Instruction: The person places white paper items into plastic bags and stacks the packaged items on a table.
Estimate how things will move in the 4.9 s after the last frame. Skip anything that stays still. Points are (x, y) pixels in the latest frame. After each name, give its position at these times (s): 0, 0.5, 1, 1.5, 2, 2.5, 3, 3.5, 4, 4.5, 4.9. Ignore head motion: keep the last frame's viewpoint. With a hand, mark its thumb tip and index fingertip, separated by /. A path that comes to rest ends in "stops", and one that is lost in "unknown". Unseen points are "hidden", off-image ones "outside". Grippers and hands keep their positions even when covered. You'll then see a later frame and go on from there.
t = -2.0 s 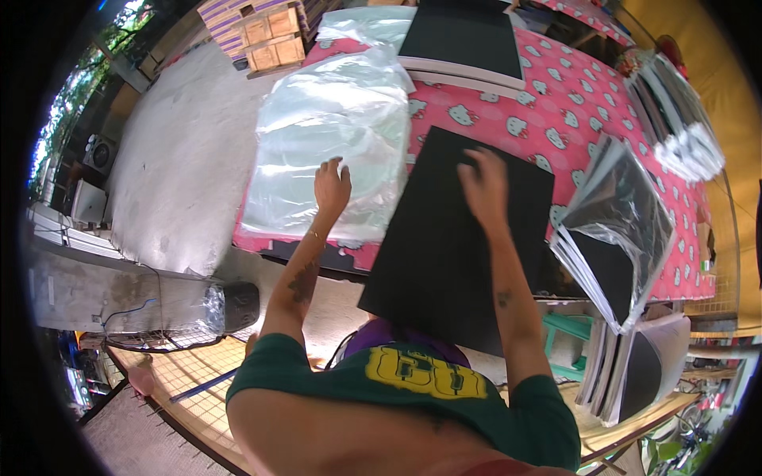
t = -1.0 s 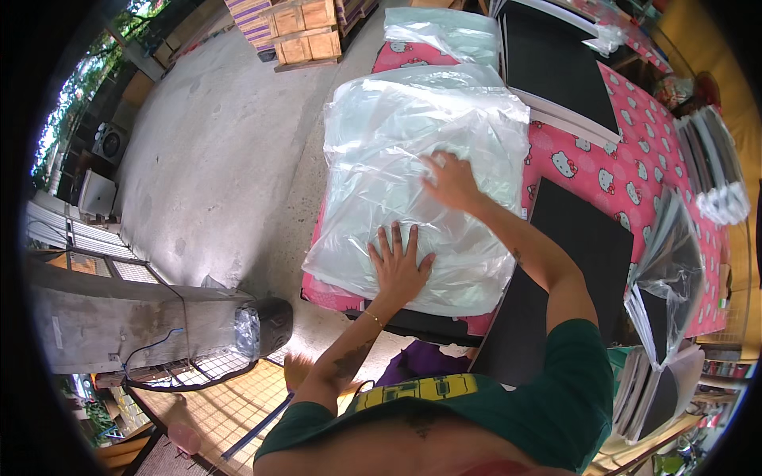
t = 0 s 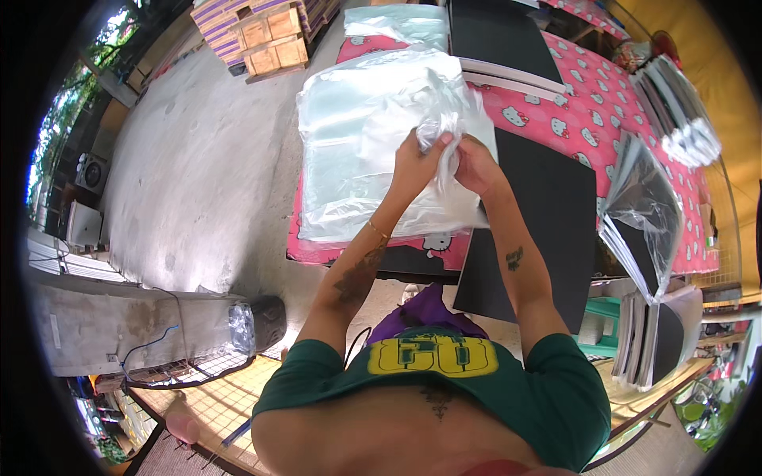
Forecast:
black-and-white paper board: (533, 226) (533, 226) (533, 226) (533, 226) (533, 226) (533, 226) (533, 226) (533, 226) (533, 226) (533, 226) (538, 247)
clear plastic bag: (435, 137) (631, 223) (573, 264) (561, 316) (587, 312) (595, 316) (612, 328) (572, 333) (575, 349) (528, 346) (551, 339)
clear plastic bag: (417, 137) (202, 94) (420, 160) (395, 149) stops
left hand: (439, 135)/(433, 130) (311, 116)/(298, 108) (411, 168)/(409, 178) (538, 249)/(533, 239) (503, 252)/(505, 242) (578, 294)/(589, 269) (544, 309)/(549, 291) (523, 230)/(534, 241) (466, 304)/(475, 306) (435, 307)/(438, 288) (453, 308)/(459, 290)
right hand: (459, 126)/(441, 130) (661, 238)/(659, 224) (633, 276)/(627, 263) (572, 282)/(569, 268) (620, 311)/(614, 279) (622, 296)/(625, 291) (677, 321)/(671, 305) (614, 340)/(601, 325) (621, 328)/(605, 324) (561, 347)/(564, 332) (583, 340)/(592, 327)

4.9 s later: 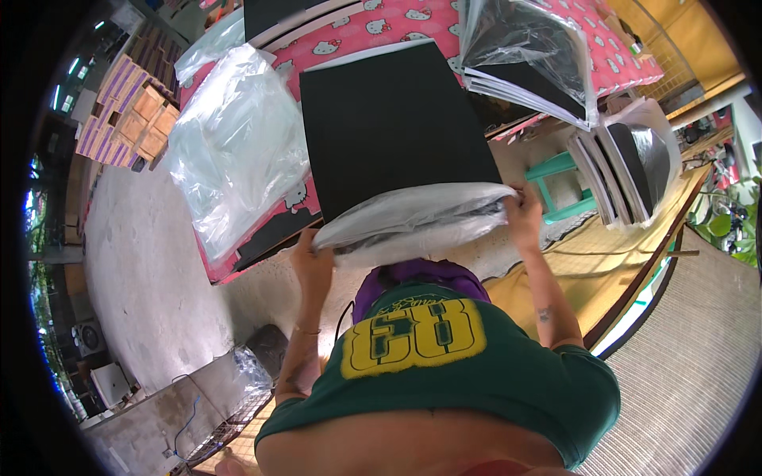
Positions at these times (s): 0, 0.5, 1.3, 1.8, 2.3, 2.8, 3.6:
black-and-white paper board: (395, 140) (369, 8) (525, 24) (518, 46) stops
clear plastic bag: (414, 221) outside (524, 25) (518, 46) stops
clear plastic bag: (238, 149) (238, 149) (238, 149) (238, 149) (231, 145) (317, 116) (364, 157)
left hand: (327, 246)/(323, 227) (215, 57)/(218, 48) (445, 39)/(449, 44) (353, 96)/(349, 91) (261, 156)/(253, 155) (305, 124)/(313, 120) (328, 133)/(333, 138)
right hand: (508, 202)/(511, 183) outside (588, 89)/(585, 88) (577, 105)/(580, 104) (320, 138)/(314, 149) (338, 146)/(354, 119) (419, 170)/(417, 155)

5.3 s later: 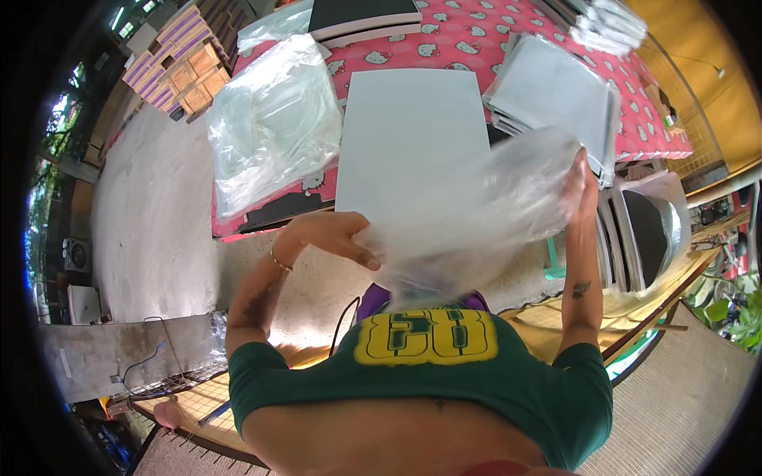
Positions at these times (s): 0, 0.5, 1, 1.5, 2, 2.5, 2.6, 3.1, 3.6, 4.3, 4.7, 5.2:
black-and-white paper board: (412, 152) (412, 152) (412, 152) (420, 158) (419, 33) (442, 34) (486, 35) (553, 96) (548, 92) stops
clear plastic bag: (476, 220) (383, 234) (406, 240) (417, 231) outside (442, 30) (486, 32) (553, 95) (548, 92) stops
clear plastic bag: (274, 125) (274, 125) (274, 125) (274, 125) (274, 125) (274, 125) (274, 125) (274, 125) (273, 122) (357, 164) (392, 147) (464, 158)
clear plastic bag: hidden hidden hidden hidden hidden hidden hidden hidden hidden (247, 171) (248, 113) (210, 116)
left hand: (368, 246)/(358, 235) (308, 205)/(324, 182) (298, 218)/(303, 207) (331, 236)/(330, 216) (269, 28)/(277, 16) (359, 105)/(358, 106) (387, 90)/(383, 91) (472, 102)/(473, 107) (258, 162)/(248, 157) (211, 142)/(212, 147) (280, 118)/(275, 112) (154, 114)/(152, 113)
right hand: (572, 165)/(541, 158) (508, 270)/(495, 260) (511, 258)/(504, 249) (506, 241)/(510, 220) (576, 38)/(565, 25) (504, 127)/(507, 132) (529, 133)/(533, 137) (597, 163)/(595, 164) (546, 123)/(547, 121) (462, 136)/(447, 131) (466, 146)/(453, 144) (574, 159)/(557, 151)

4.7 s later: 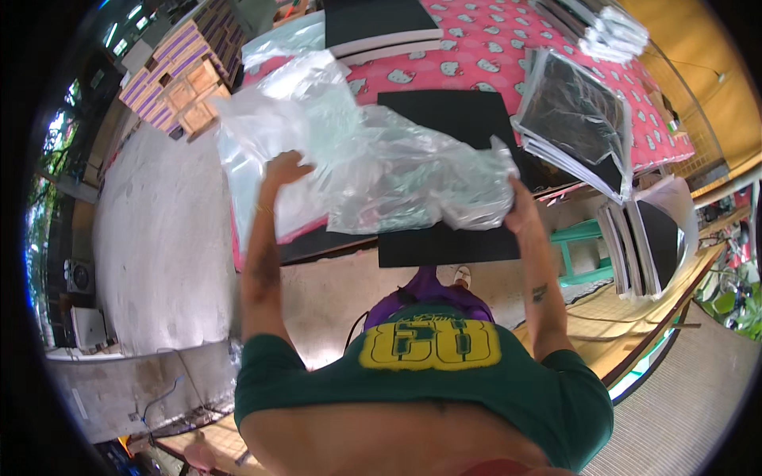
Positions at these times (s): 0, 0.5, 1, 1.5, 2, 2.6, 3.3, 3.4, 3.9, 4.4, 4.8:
clear plastic bag: (429, 173) (500, 184) (467, 200) (527, 191) (446, 185) (450, 227) (448, 209) (490, 230) (520, 235) (448, 221) (449, 272)
clear plastic bag: hidden hidden (462, 187) (131, 168) (331, 146) stops
clear plastic bag: (286, 137) (242, 139) (309, 149) (309, 149) hidden hidden hidden hidden hidden hidden hidden
left hand: (317, 143)/(310, 136) (174, 133)/(170, 132) (422, 172)/(425, 173) (185, 152)/(188, 152) (376, 166)/(382, 178) (458, 198)/(465, 146) (353, 195)/(362, 181) (404, 227)/(407, 218) (434, 251)/(426, 238) (339, 204)/(356, 182) (332, 228)/(343, 224)
right hand: (511, 176)/(496, 173) (609, 188)/(593, 180) (507, 176)/(486, 174) (605, 179)/(600, 175) (525, 194)/(512, 186) (510, 228)/(501, 221) (576, 235)/(561, 229) (612, 183)/(583, 176) (602, 183)/(574, 190) (558, 243)/(550, 246) (550, 274)/(532, 272)

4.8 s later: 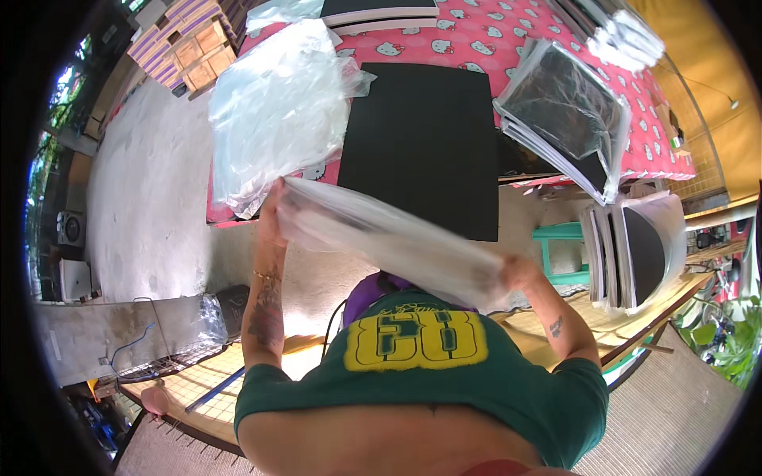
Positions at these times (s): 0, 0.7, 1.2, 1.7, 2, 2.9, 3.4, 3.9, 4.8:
black-and-white paper board: (419, 149) (421, 155) (425, 29) (435, 35) (525, 30) (571, 98) (568, 107) stops
clear plastic bag: (391, 242) (416, 229) outside (436, 34) (525, 30) (571, 98) (568, 107) stops
clear plastic bag: (280, 113) (280, 113) (280, 113) (280, 113) (280, 113) (280, 113) (280, 113) (284, 112) (396, 138)
left hand: (281, 191)/(293, 187) (327, 236)/(326, 211) (288, 14)/(298, 4) (342, 109)/(342, 111) (425, 68)/(421, 75) (509, 106)/(509, 105) (296, 140)/(283, 118) (296, 125)/(294, 133) (330, 126)/(338, 118)
right hand: (505, 257)/(486, 253) (512, 238)/(520, 216) (593, 39)/(583, 32) (509, 134)/(502, 135) (575, 138)/(569, 147) (574, 151)/(588, 146) (518, 127)/(534, 116) (389, 105)/(383, 107) (485, 149)/(472, 131)

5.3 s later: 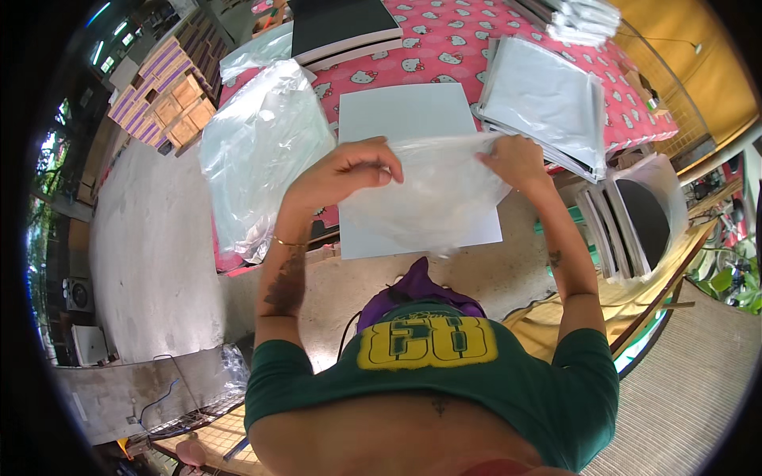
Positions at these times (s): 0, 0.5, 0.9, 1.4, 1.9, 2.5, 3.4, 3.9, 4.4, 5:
black-and-white paper board: (414, 167) (414, 167) (414, 167) (414, 167) (414, 173) (404, 155) (507, 38) (552, 76) (477, 75) (477, 75)
clear plastic bag: (435, 190) (402, 201) (392, 193) (409, 240) (421, 259) (369, 94) (512, 29) (555, 73) (477, 75) (477, 75)
clear plastic bag: (264, 155) (264, 155) (264, 155) (264, 155) (264, 155) (264, 155) (264, 155) (264, 155) (260, 143) (276, 188)
left hand: (376, 164)/(391, 158) (297, 195)/(302, 185) (308, 207)/(324, 211) (293, 223)/(302, 214) (340, 270)/(333, 250) (207, 190)/(226, 153) (430, 74)/(432, 83) (469, 104)/(470, 107) (262, 206)/(251, 202) (194, 179)/(192, 176)
right hand: (497, 157)/(498, 152) (521, 192)/(515, 195) (507, 228)/(495, 211) (519, 246)/(511, 254) (503, 256)/(504, 233) (606, 143)/(585, 112) (567, 112)/(569, 114) (589, 150)/(588, 149) (542, 130)/(546, 130) (404, 172)/(395, 165)

